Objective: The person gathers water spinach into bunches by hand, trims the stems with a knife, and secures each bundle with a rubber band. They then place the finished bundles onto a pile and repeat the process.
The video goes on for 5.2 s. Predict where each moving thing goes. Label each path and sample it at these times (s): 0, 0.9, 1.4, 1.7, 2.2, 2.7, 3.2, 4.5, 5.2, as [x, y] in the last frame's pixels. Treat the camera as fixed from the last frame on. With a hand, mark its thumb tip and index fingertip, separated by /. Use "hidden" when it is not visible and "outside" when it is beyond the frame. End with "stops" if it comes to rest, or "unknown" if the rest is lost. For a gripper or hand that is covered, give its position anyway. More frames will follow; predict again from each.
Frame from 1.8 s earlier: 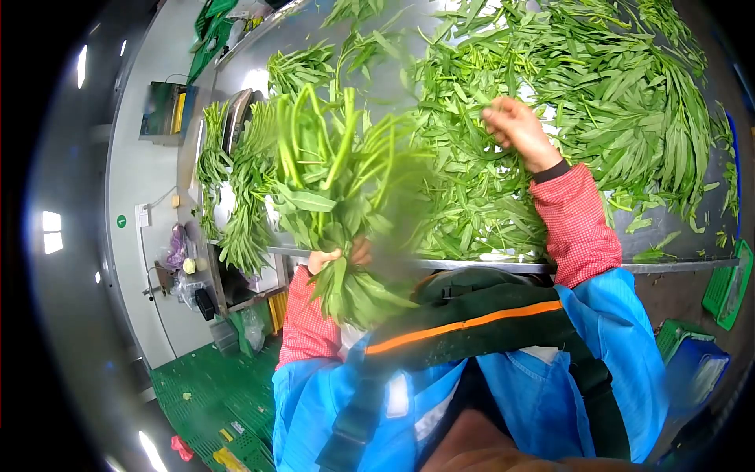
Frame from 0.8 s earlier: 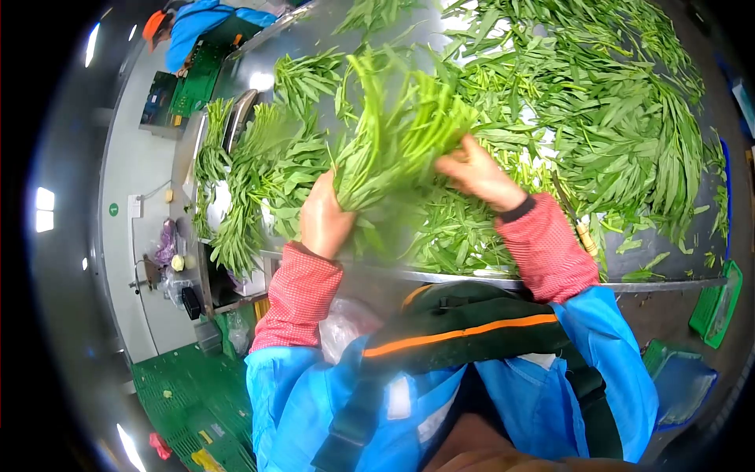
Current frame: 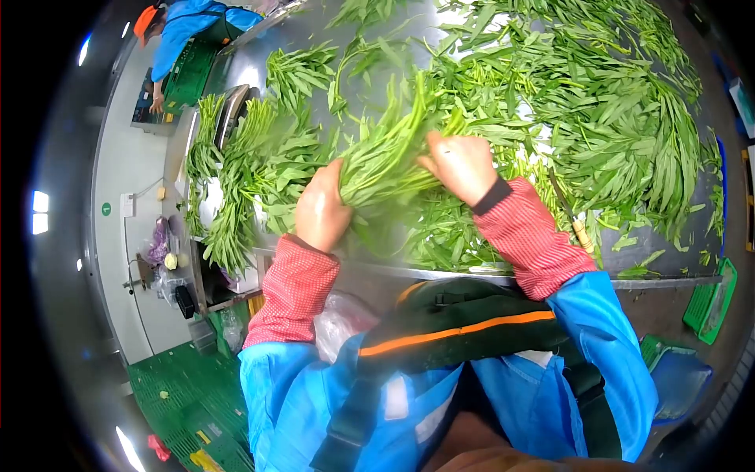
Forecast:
bunch of water spinach: [380, 163] [378, 177] [382, 179] [417, 174] [422, 168] [429, 181] [508, 272] [531, 303] [560, 274]
left hand: [336, 197]/[337, 163] [353, 200]/[343, 178] [359, 208]/[348, 183] [372, 206]/[363, 177] [348, 201]/[365, 167] [377, 185]/[380, 144] [472, 241]/[505, 223] [514, 308]/[549, 295] [550, 289]/[582, 273]
right hand: [426, 156]/[437, 141] [455, 151]/[453, 136] [501, 119]/[495, 104] [469, 143]/[465, 138] [448, 175]/[459, 161] [466, 168]/[467, 150] [540, 299]/[557, 298] [531, 335]/[553, 327] [574, 314]/[580, 302]

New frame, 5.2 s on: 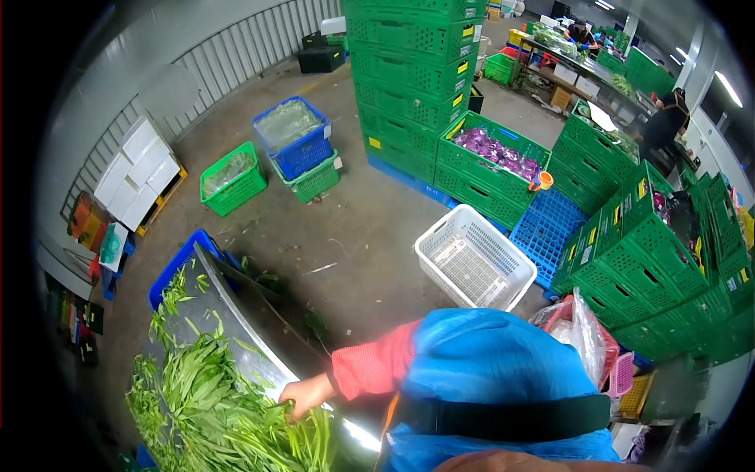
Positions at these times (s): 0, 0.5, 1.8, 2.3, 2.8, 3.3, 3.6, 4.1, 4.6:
bunch of water spinach: [293, 446] hidden outside outside outside outside outside outside outside
right hand: [292, 422]/[289, 416] [259, 353]/[267, 361] [291, 471]/[280, 470] outside outside outside [221, 471]/[225, 471] outside outside

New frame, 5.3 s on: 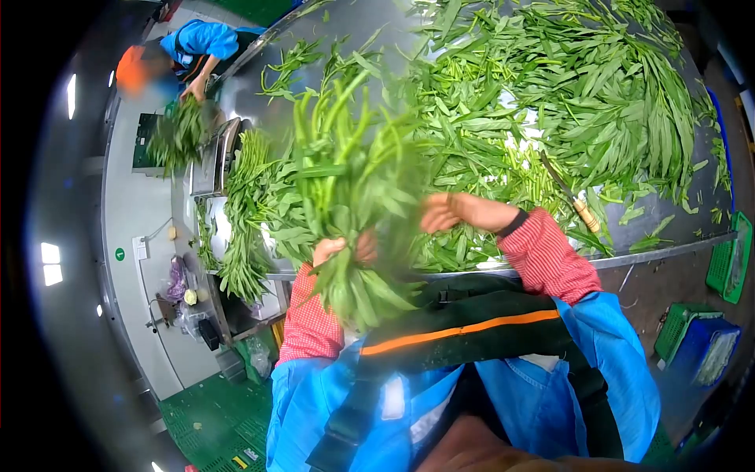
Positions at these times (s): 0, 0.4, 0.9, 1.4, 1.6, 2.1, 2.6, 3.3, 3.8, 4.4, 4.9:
bunch of water spinach: [352, 206] [444, 209] [451, 196] [427, 169] [411, 174] [407, 84] [248, 159] [200, 167] [169, 187] [194, 173] [206, 173]
left hand: [343, 241]/[366, 223] [409, 252]/[401, 203] [429, 224]/[388, 155] [445, 187]/[424, 160] [443, 189]/[434, 171] [405, 223]/[375, 186] [347, 207]/[312, 152] [231, 168]/[212, 152] [181, 173]/[169, 169] [205, 149]/[187, 153] [318, 195]/[321, 171]
right hand: [451, 185]/[425, 204] [488, 116]/[433, 132] [485, 113]/[451, 130] [446, 115]/[422, 116] [408, 191]/[402, 119] outside [276, 69]/[245, 27] [192, 170]/[180, 129] [296, 177]/[295, 157] [311, 181]/[313, 164] [364, 175]/[367, 158]

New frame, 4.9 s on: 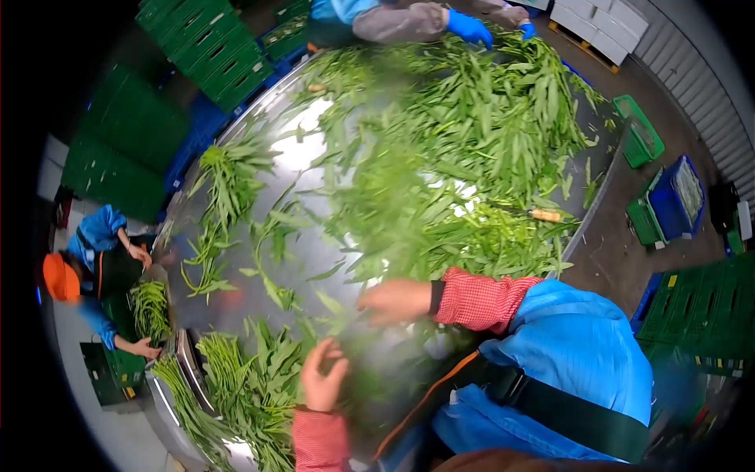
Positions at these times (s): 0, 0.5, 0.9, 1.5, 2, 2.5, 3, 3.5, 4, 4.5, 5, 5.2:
bunch of water spinach: hidden hidden hidden [546, 88] [546, 88] [550, 84] [550, 89] [533, 130] [507, 163] [485, 178] [394, 307] [402, 305]
left hand: [343, 364]/[329, 340] [496, 277]/[486, 259] [515, 251]/[505, 234] [514, 238]/[504, 223] [519, 234]/[511, 220] [525, 236]/[517, 222] [531, 238]/[523, 223] [551, 161]/[539, 164] [533, 181]/[514, 176] [507, 240]/[527, 197] [441, 269]/[418, 259] [449, 268]/[423, 263]
right hand: [375, 317]/[365, 301] [520, 174]/[517, 161] [569, 94]/[568, 92] [565, 107]/[560, 87] [558, 118]/[547, 97] [560, 122]/[555, 105] [561, 120]/[563, 115] [547, 164]/[548, 145] [530, 196]/[517, 170] [522, 231]/[499, 234] [543, 218]/[544, 208] [547, 218]/[542, 205]

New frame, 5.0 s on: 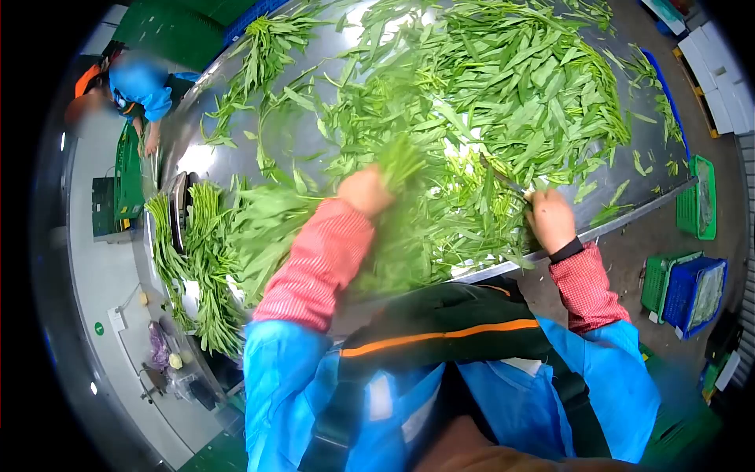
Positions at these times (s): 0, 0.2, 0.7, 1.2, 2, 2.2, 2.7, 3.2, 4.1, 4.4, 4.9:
bunch of water spinach: [319, 210] [334, 212] [337, 213] [336, 215] [361, 211] [337, 207] [357, 199] [367, 185] [337, 210] [312, 222] [331, 215]
curved knife with wooden handle: [519, 191] [522, 187] [463, 183] [439, 184] [517, 195] [518, 196] stops
left hand: [391, 196]/[376, 177] [406, 199]/[388, 183] [407, 200]/[389, 182] [404, 196]/[386, 181] [362, 161]/[360, 140] [279, 143]/[297, 119] [331, 160]/[319, 141] [386, 226]/[335, 181] [314, 246]/[298, 217] [308, 265]/[300, 238] [307, 256]/[293, 231]
right hand: [530, 205]/[537, 196] [537, 208]/[539, 191] [466, 189]/[456, 185] [445, 193]/[444, 186] [518, 207]/[527, 176] [458, 197]/[472, 128] [363, 205]/[351, 171] [378, 208]/[363, 189] [407, 178]/[410, 178] [439, 117]/[438, 119] [399, 149]/[396, 145]

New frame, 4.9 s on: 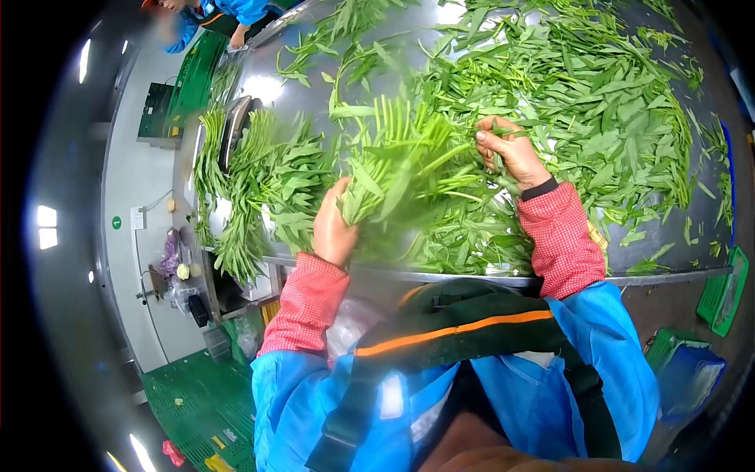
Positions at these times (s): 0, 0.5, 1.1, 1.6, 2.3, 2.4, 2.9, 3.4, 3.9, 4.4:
bunch of water spinach: [395, 175] [390, 172] [396, 185] [375, 199] [383, 203] [381, 203] [365, 211] [365, 221] [364, 219] [354, 211]
left hand: [357, 207]/[351, 179] [361, 210]/[353, 181] [353, 219]/[346, 191] [349, 234]/[353, 215] [358, 236]/[364, 214] [360, 236]/[367, 213] [365, 248]/[372, 227] [361, 264]/[372, 248] [359, 256]/[368, 245] [348, 250]/[366, 232]
right hand: [481, 133]/[479, 128] [437, 174]/[445, 126] [444, 144]/[449, 110] [473, 118]/[477, 114] [471, 130]/[471, 111] [446, 155]/[440, 123] [405, 182]/[416, 135] [447, 147]/[447, 143] [453, 137]/[448, 138] [445, 148]/[436, 151]

